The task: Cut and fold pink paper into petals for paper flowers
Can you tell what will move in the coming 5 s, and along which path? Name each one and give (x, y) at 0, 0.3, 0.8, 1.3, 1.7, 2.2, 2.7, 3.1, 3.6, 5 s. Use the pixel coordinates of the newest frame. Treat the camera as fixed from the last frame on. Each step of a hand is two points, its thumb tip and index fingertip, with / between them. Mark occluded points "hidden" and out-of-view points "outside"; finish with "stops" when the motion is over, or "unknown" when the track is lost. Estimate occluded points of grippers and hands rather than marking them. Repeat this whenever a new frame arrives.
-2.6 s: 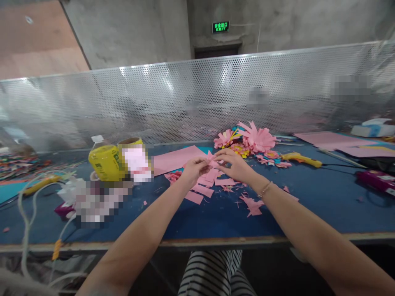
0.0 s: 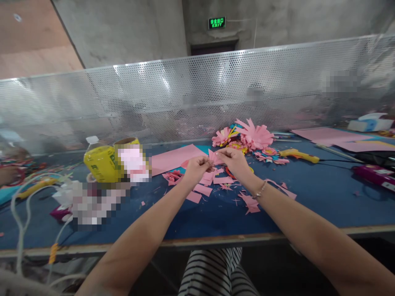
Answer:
small folded pink paper piece: (214, 157) (213, 162) (210, 156) (210, 158) (209, 158) (210, 157) (209, 158) (208, 158) stops
right hand: (218, 154)/(216, 155) (216, 155)/(214, 156) (217, 157)/(216, 150) (216, 158)/(215, 154) (216, 157)/(216, 153) (217, 157)/(217, 152) (216, 161)/(220, 156) (215, 160)/(215, 159) (216, 160)/(216, 161) (218, 163)/(210, 163)

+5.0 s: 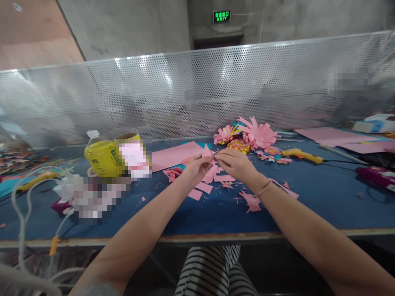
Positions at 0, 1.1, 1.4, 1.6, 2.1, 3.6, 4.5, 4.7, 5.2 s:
right hand: (219, 161)/(212, 160) (214, 159)/(221, 167) (216, 159)/(221, 166) (218, 155)/(222, 163) (217, 156)/(218, 154) (216, 156)/(217, 153) (216, 157)/(217, 153) stops

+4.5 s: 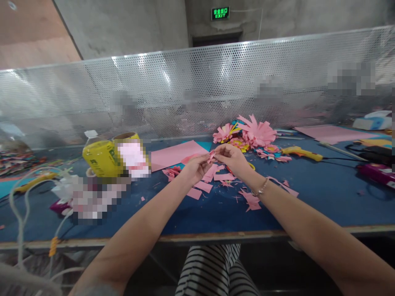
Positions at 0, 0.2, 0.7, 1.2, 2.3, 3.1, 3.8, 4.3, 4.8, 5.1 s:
small folded pink paper piece: (212, 155) (212, 155) (211, 153) (211, 153) (210, 153) (208, 152) (204, 149) (203, 148) stops
left hand: (210, 156)/(212, 154) (211, 156)/(212, 153) (214, 157)/(210, 150) (213, 156)/(210, 151) (212, 155)/(212, 150) (212, 153)/(210, 148) (207, 150)/(205, 146) (207, 151)/(202, 144) (207, 151)/(202, 146) (205, 149)/(202, 146)
right hand: (215, 156)/(216, 152) (216, 157)/(216, 152) (218, 157)/(217, 155) (217, 157)/(216, 155) (218, 157)/(214, 158) (218, 157)/(212, 156) (215, 156)/(207, 154) (215, 154)/(208, 151) stops

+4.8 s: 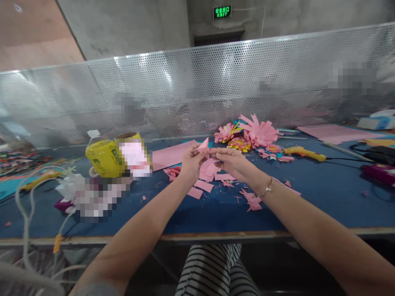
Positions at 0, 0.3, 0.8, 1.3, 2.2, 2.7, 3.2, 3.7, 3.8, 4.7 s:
small folded pink paper piece: (204, 147) (203, 146) (212, 153) (213, 155) (216, 152) (214, 156) stops
left hand: (208, 150)/(203, 145) (206, 149)/(203, 146) (216, 157)/(213, 156) (213, 153)/(213, 158) (215, 155)/(214, 159) (211, 155)/(211, 158) (213, 157)/(214, 162) (213, 156)/(213, 158) stops
right hand: (216, 156)/(211, 152) (217, 155)/(212, 150) (213, 157)/(218, 163) (216, 156)/(222, 164) (220, 150)/(223, 159) (215, 157)/(218, 166) (216, 156)/(214, 158) stops

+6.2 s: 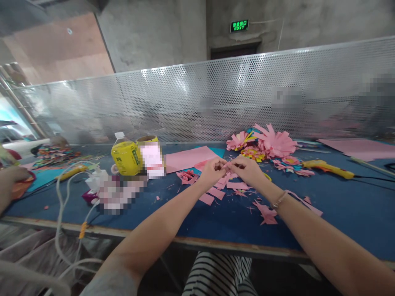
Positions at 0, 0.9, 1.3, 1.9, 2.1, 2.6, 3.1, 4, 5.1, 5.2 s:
left hand: (230, 168)/(228, 166) (218, 158)/(226, 161) (227, 164)/(226, 157) (226, 162)/(225, 156) (227, 163)/(226, 156) (226, 164)/(225, 158) (226, 164)/(226, 157) (227, 163)/(227, 159) stops

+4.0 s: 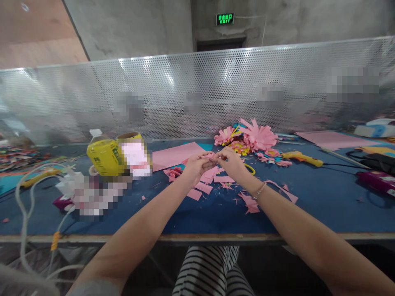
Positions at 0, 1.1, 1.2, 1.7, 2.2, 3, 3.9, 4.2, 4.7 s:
right hand: (215, 157)/(215, 160) (215, 161)/(212, 161) (215, 161)/(212, 161) (214, 163)/(212, 163) (215, 157)/(214, 155) (216, 157)/(214, 154) (215, 155)/(214, 151) (215, 159)/(216, 156) (215, 157)/(213, 156)

